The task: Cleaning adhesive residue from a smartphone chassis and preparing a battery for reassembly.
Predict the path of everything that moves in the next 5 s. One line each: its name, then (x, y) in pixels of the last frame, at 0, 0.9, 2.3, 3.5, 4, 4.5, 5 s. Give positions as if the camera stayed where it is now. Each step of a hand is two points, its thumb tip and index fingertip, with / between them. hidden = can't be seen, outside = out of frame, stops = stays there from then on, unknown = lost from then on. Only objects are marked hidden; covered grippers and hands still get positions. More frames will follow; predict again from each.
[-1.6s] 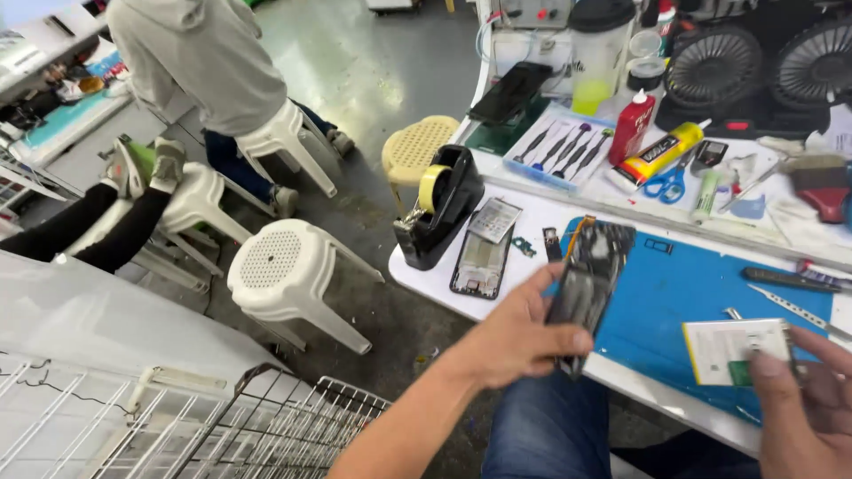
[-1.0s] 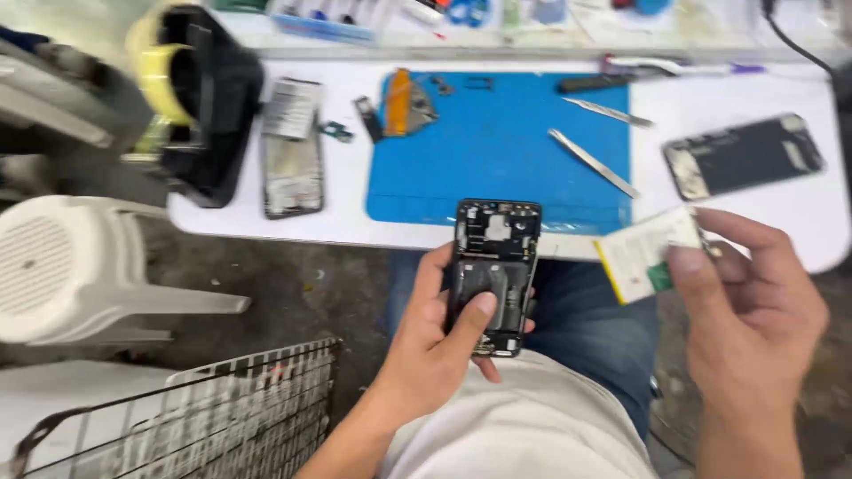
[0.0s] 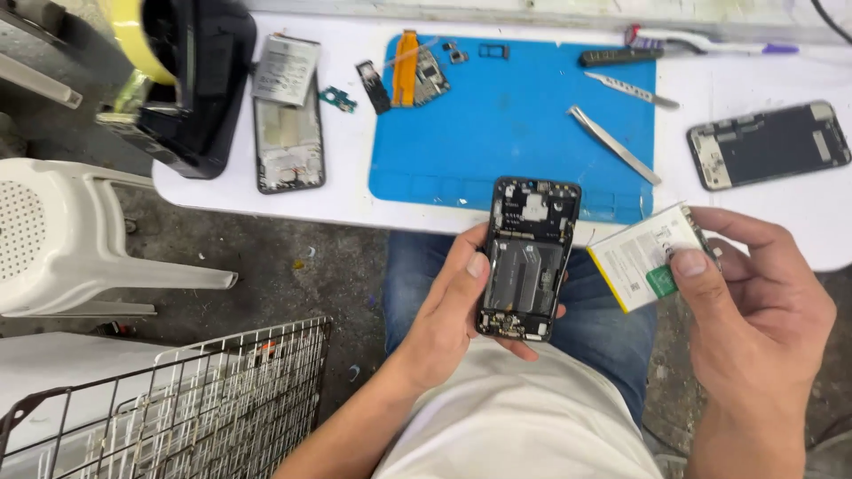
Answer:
black open smartphone chassis: (527, 259) (374, 214) (551, 98) (524, 170) stops
white battery with yellow edge and green label: (650, 258) hidden outside hidden hidden hidden hidden
curved metal tweezers: (615, 145) (615, 145) (664, 107) (619, 184) (602, 197) (595, 207) (596, 208)
left hand: (481, 260)/(514, 224) (330, 236)/(386, 193) (498, 103)/(483, 54) (551, 215)/(549, 163) (570, 214)/(564, 170) (570, 216)/(559, 191) (543, 187)/(574, 197)
right hand: (684, 251)/(702, 211) outside (620, 118)/(625, 114) (628, 187)/(618, 168) (619, 198)/(609, 177) (611, 211)/(604, 192) (611, 213)/(605, 190)

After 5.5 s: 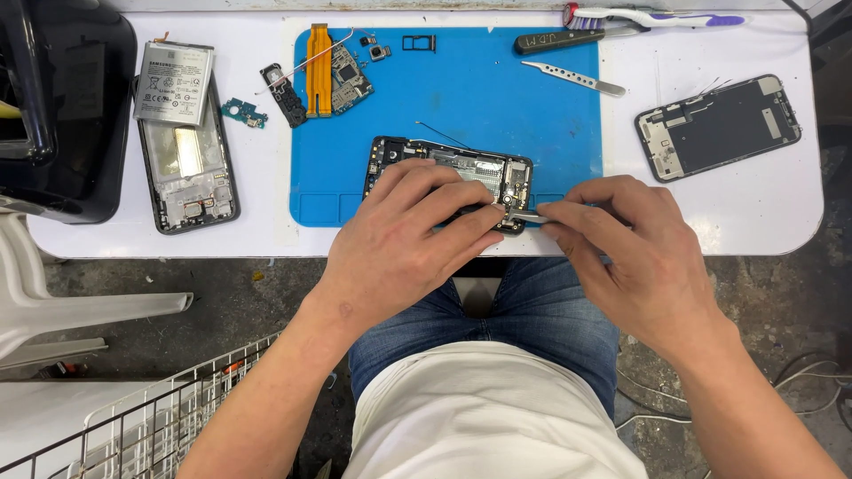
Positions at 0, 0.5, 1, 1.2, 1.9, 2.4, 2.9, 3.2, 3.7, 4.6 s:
curved metal tweezers: (541, 220) (536, 220) (578, 209) (573, 212) (555, 203) (551, 204) (550, 205) (550, 207) (558, 210) (578, 192)
left hand: (501, 232)/(497, 213) (501, 233)/(498, 212) (474, 208)/(506, 220) (476, 217)/(501, 232) (474, 219)/(498, 233) (474, 217)/(501, 232) (475, 218)/(503, 230) (503, 240)/(506, 223) (527, 219)/(524, 210) (458, 76)/(458, 83)
right hand: (557, 224)/(547, 207) (554, 226)/(542, 213) (585, 215)/(575, 195) (585, 222)/(573, 197) (567, 210)/(556, 192) (569, 209)/(555, 189) (563, 212)/(553, 191) (568, 212)/(555, 191) (576, 217)/(567, 196) (590, 198)/(587, 178)

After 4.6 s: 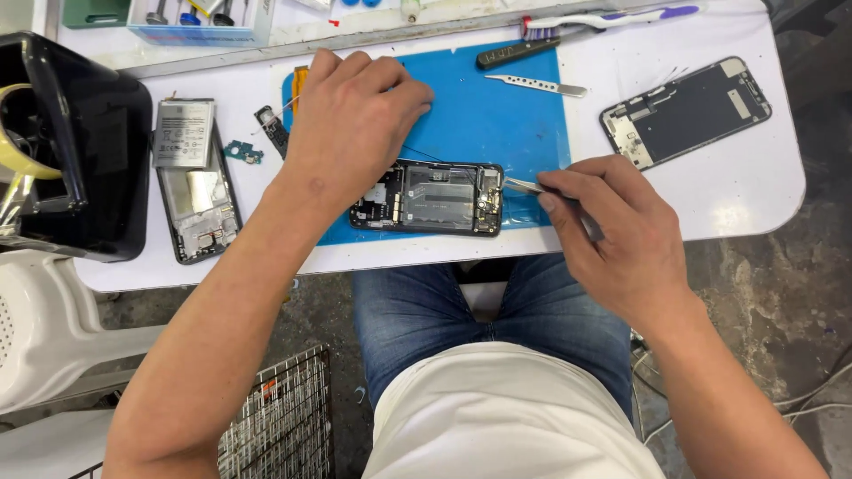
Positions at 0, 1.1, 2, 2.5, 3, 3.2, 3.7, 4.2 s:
curved metal tweezers: (539, 190) (509, 197) (512, 219) (512, 225) (521, 102) (526, 84) (559, 73) (559, 73)
black-handled pry knife: (534, 48) (534, 48) (534, 48) (534, 48) (534, 48) (534, 48) (516, 29) (575, 200)
left hand: (420, 96)/(421, 102) (489, 239)/(462, 198) (470, 240)/(465, 244) (468, 235)/(463, 239) (468, 233)/(460, 230) (464, 235)/(459, 229) (465, 236)/(459, 233) (441, 212)/(455, 235)
right hand: (548, 195)/(542, 177) (525, 202)/(516, 182) (531, 228)/(522, 208) (534, 232)/(526, 216) (536, 112)/(535, 95) (545, 83)/(554, 69) (508, 53)/(501, 14) (580, 221)/(599, 203)

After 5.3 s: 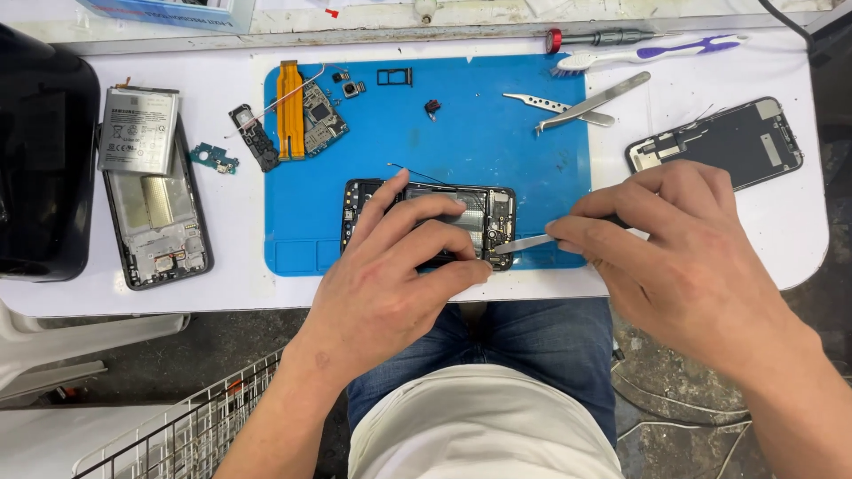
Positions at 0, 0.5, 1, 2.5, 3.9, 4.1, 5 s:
black-handled pry knife: (559, 236) (556, 238) (555, 238) (552, 239) (540, 225) (539, 226) (533, 227)
left hand: (470, 256)/(481, 275) (469, 257)/(483, 280) (467, 257)/(484, 279) (466, 260)/(485, 282) (465, 257)/(470, 280) stops
right hand: (591, 225)/(557, 234) (590, 226)/(557, 235) (580, 233)/(556, 234) (564, 246)/(545, 237) (552, 233)/(527, 226) (556, 228)/(530, 229) (546, 234)/(528, 231)

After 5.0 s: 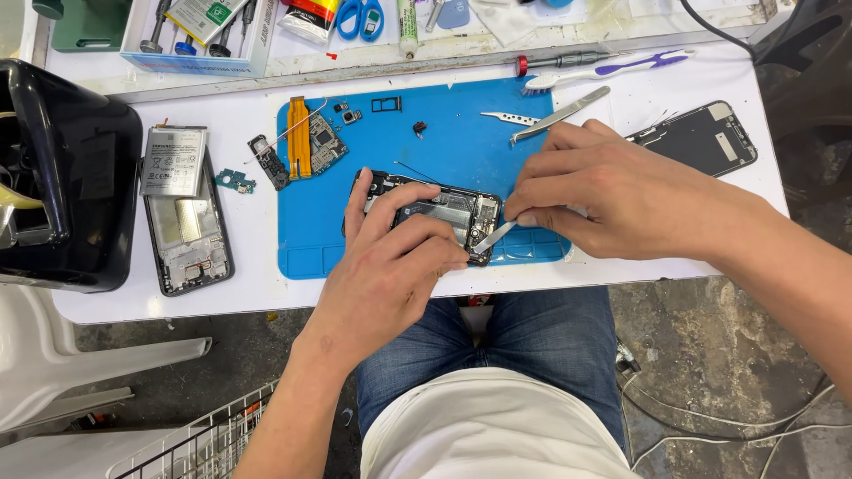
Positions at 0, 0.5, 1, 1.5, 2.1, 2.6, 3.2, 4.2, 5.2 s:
black-handled pry knife: (516, 221) (521, 222) (535, 225) (545, 234) (543, 235) (543, 235) (547, 234) stops
red squeeze bottle with white nozzle: hidden hidden outside outside (419, 220) (447, 227) (453, 224) (457, 223) hidden
left hand: (448, 251)/(454, 267) (455, 252)/(461, 266) (441, 208)/(433, 180) outside (391, 227)/(418, 196) (446, 234)/(484, 225) (450, 231)/(489, 226) (455, 237)/(489, 227) unknown
right hand: (527, 226)/(512, 225) (529, 225)/(511, 219) (542, 250)/(525, 206) (539, 251)/(542, 220) (541, 243)/(546, 222) (541, 245)/(545, 220) (542, 244)/(549, 220) (542, 246)/(548, 220) (550, 250)/(545, 233)

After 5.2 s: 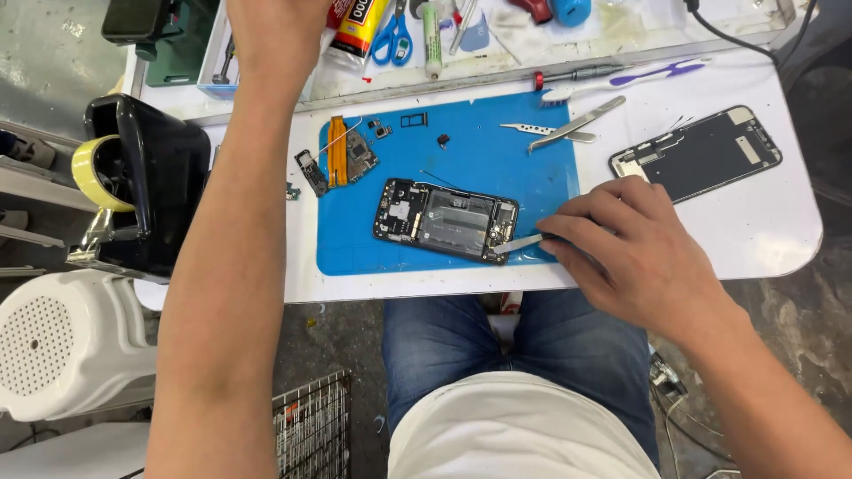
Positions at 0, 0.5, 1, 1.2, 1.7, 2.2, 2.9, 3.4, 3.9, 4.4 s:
curved metal tweezers: (578, 122) (578, 122) (578, 122) (578, 122) (578, 122) (578, 122) (578, 122) (578, 122) (578, 122) (539, 146)
black-handled pry knife: (546, 237) (539, 236) (537, 235) (536, 236) (537, 235) (539, 234) (543, 235) (558, 206) (552, 108) (538, 108)
right hand: (549, 245)/(544, 230) (547, 236)/(540, 231) (545, 235)/(541, 232) (543, 237)/(539, 231) (543, 239)/(542, 229) (543, 241)/(542, 227) (544, 240)/(544, 223) (567, 215)/(560, 196) (574, 105)/(560, 92) (541, 155)/(542, 144)

